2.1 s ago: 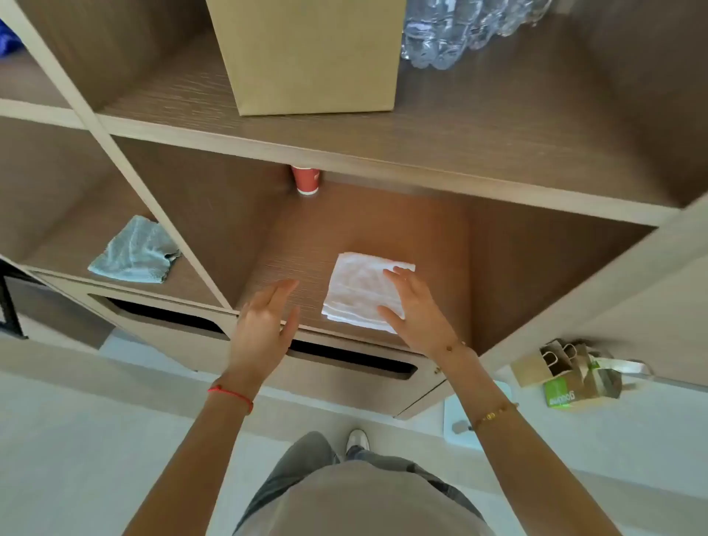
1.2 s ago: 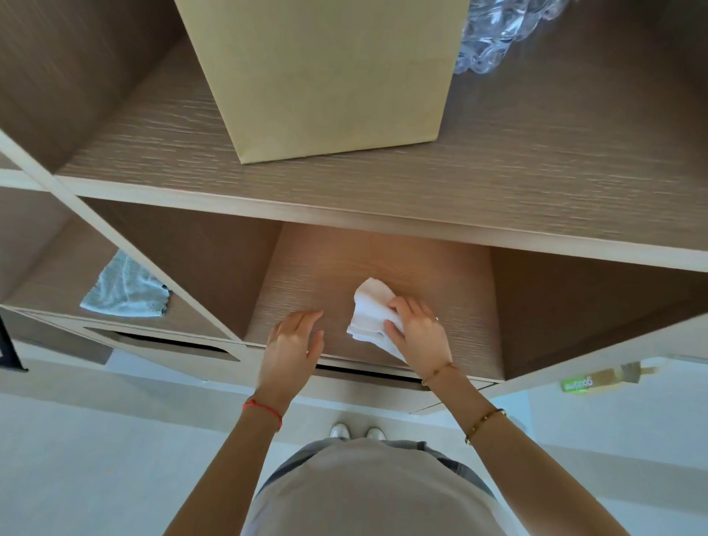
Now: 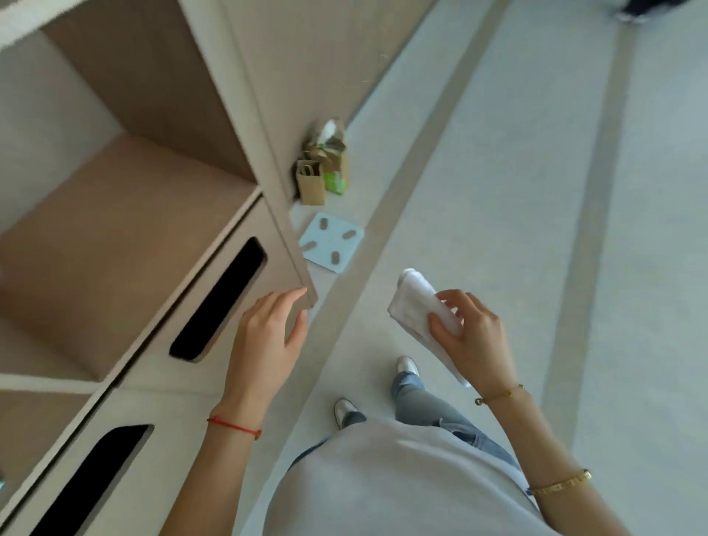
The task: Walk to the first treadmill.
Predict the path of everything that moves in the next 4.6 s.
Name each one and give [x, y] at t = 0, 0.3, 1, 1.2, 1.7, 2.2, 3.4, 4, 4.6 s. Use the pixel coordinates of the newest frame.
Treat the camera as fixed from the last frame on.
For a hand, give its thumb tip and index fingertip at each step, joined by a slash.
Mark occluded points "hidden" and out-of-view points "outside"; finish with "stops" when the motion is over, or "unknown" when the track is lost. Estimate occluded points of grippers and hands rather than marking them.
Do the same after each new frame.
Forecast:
white folded towel: [427, 319] [571, 390] outside outside outside outside outside outside outside
left hand: [302, 314]/[302, 291] [436, 335]/[444, 313] outside outside outside outside outside outside outside
right hand: [434, 317]/[437, 306] [573, 391]/[581, 382] outside outside outside outside outside outside outside

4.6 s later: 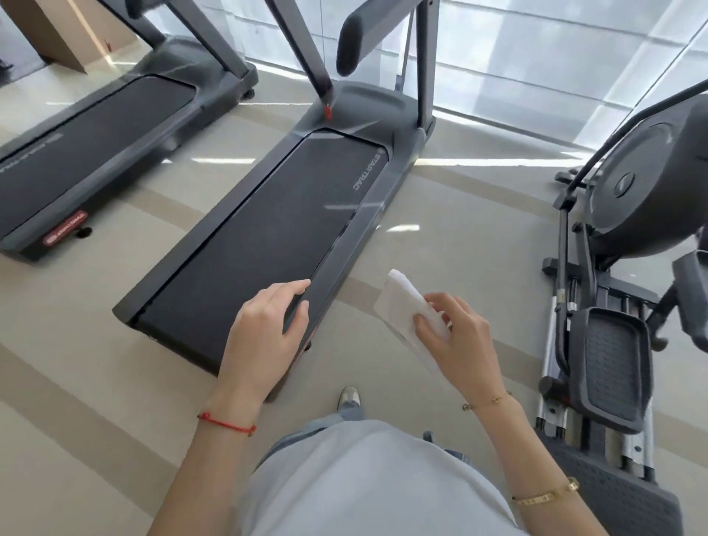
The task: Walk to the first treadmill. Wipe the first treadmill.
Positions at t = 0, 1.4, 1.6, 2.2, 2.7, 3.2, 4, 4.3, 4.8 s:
white folded towel: [413, 318] [413, 4] outside [379, 8] [383, 4] [382, 9] [376, 14] stops
left hand: [300, 306]/[304, 285] [376, 28]/[367, 20] [361, 19]/[351, 11] [351, 23]/[342, 25] stops
right hand: [420, 319]/[421, 311] [420, 1]/outside outside outside [375, 3]/[354, 1] outside/[367, 10] [359, 0]/[361, 16] [356, 3]/[366, 13] [354, 3]/[361, 17]

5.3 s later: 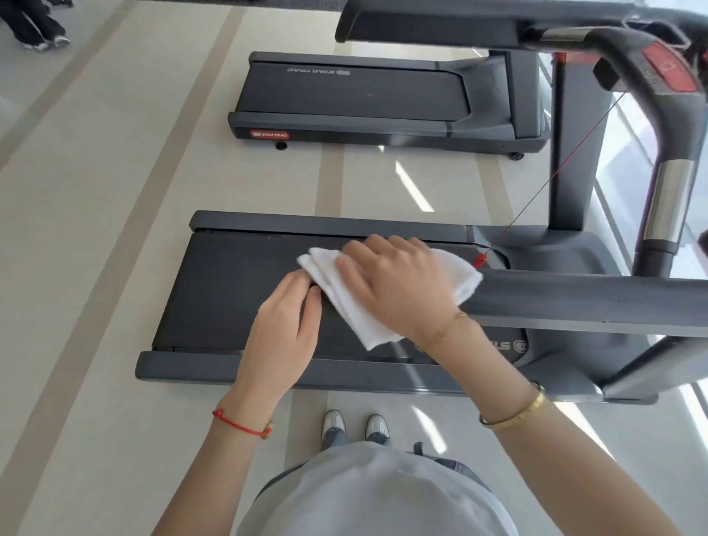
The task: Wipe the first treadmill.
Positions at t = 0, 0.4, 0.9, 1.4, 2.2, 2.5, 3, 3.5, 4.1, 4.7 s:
white folded towel: [382, 293] [438, 291] [444, 295] [517, 300] [624, 305] [599, 306] [601, 306] [624, 306] [666, 313] outside
left hand: [310, 290]/[321, 295] [321, 292]/[324, 267] [344, 278]/[353, 254] [407, 272]/[412, 263] [500, 272]/[497, 273] [500, 272]/[497, 272] [503, 273]/[498, 271] [502, 274]/[498, 270] [567, 282]/[556, 279] outside/[705, 285]
right hand: [350, 256]/[365, 270] [413, 249]/[422, 275] [432, 249]/[430, 277] [506, 252]/[498, 277] [615, 262]/[607, 287] [582, 276]/[570, 274] [590, 272]/[576, 278] [612, 269]/[599, 280] [665, 278]/[642, 277] outside

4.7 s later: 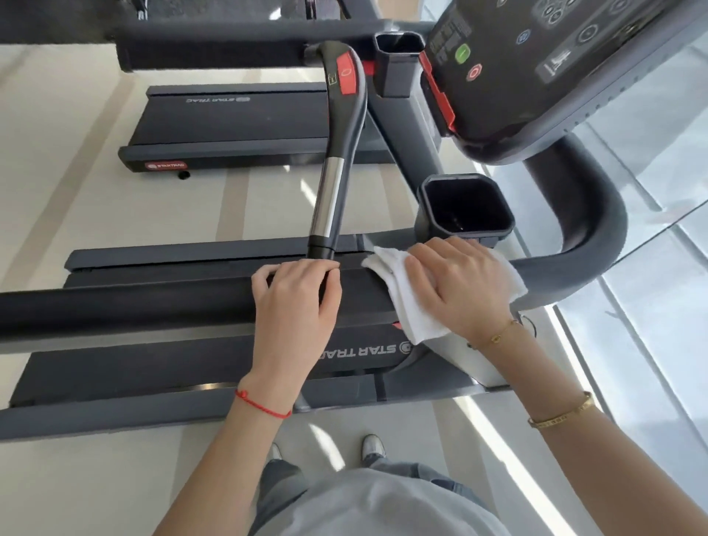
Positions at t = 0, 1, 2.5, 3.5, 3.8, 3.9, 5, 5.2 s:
white folded towel: [439, 287] [404, 291] [381, 299] [327, 297] [258, 303] [211, 305] [46, 312] [34, 317]
left hand: [330, 271]/[336, 269] [327, 275]/[329, 270] [287, 274]/[294, 276] [201, 279]/[214, 276] [131, 282]/[150, 281] [101, 283]/[123, 282] outside outside
right hand: [419, 248]/[420, 265] [372, 260]/[381, 269] [357, 288]/[360, 263] [286, 275]/[306, 265] [223, 264]/[244, 270] [174, 268]/[201, 273] [22, 273]/[40, 295] outside/[29, 280]

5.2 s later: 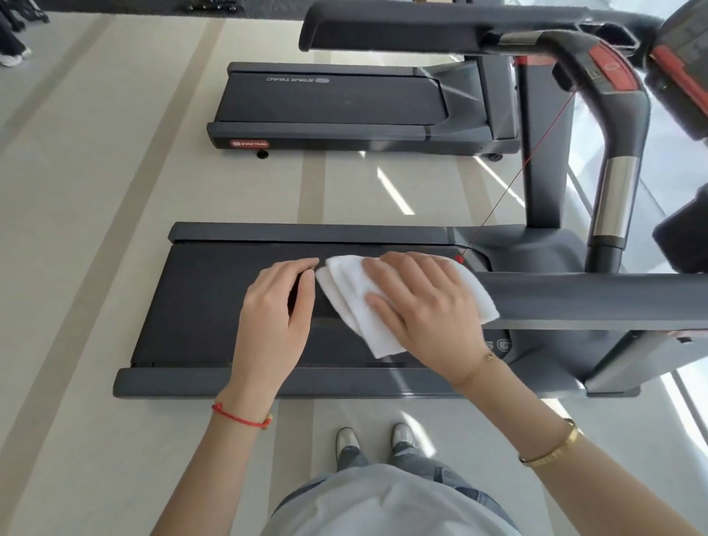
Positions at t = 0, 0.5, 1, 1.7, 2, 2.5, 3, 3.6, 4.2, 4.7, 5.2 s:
white folded towel: [398, 301] [393, 299] [510, 303] outside outside outside outside outside outside outside outside
left hand: [304, 274]/[316, 264] [309, 274]/[322, 275] [430, 280]/[428, 272] [682, 281]/[663, 274] outside outside/[694, 213] outside/[692, 226] outside/[689, 217] outside/[692, 218] outside/[696, 222] outside/[702, 190]
right hand: [377, 281]/[378, 265] [367, 272]/[372, 266] [498, 268]/[492, 274] outside outside outside/[705, 177] outside/[684, 193] outside outside outside outside

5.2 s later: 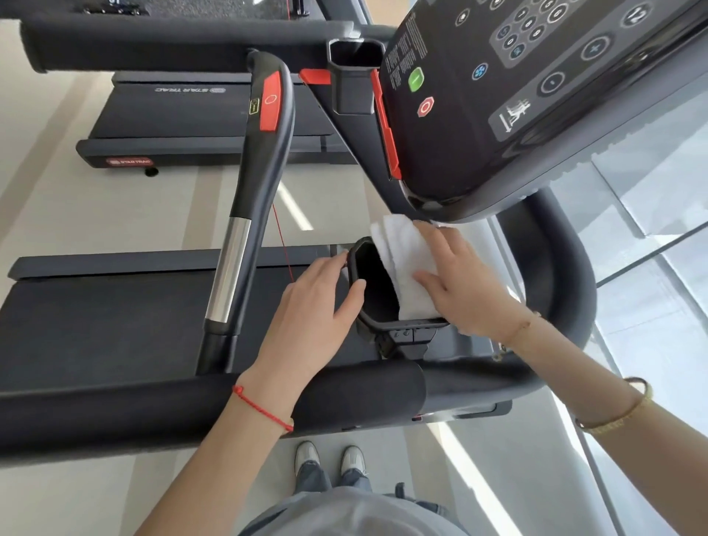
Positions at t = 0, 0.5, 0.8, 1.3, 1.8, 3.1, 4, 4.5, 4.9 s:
white folded towel: [414, 269] [434, 289] [435, 282] [381, 267] [389, 265] [384, 267] [426, 271] [455, 303] [401, 317]
left hand: [362, 278]/[351, 243] [362, 278]/[356, 230] [364, 279]/[356, 231] [359, 282]/[351, 275] [361, 281]/[353, 260] [360, 282]/[354, 281] [363, 280]/[358, 246] [342, 265]/[343, 239] [326, 268]/[335, 251]
right hand: [417, 270]/[415, 223] [430, 286]/[440, 285] [430, 274]/[441, 271] [379, 252]/[359, 237] [397, 258]/[382, 234] [375, 253]/[360, 233] [421, 260]/[429, 235] [456, 293]/[432, 263] [396, 325]/[396, 314]

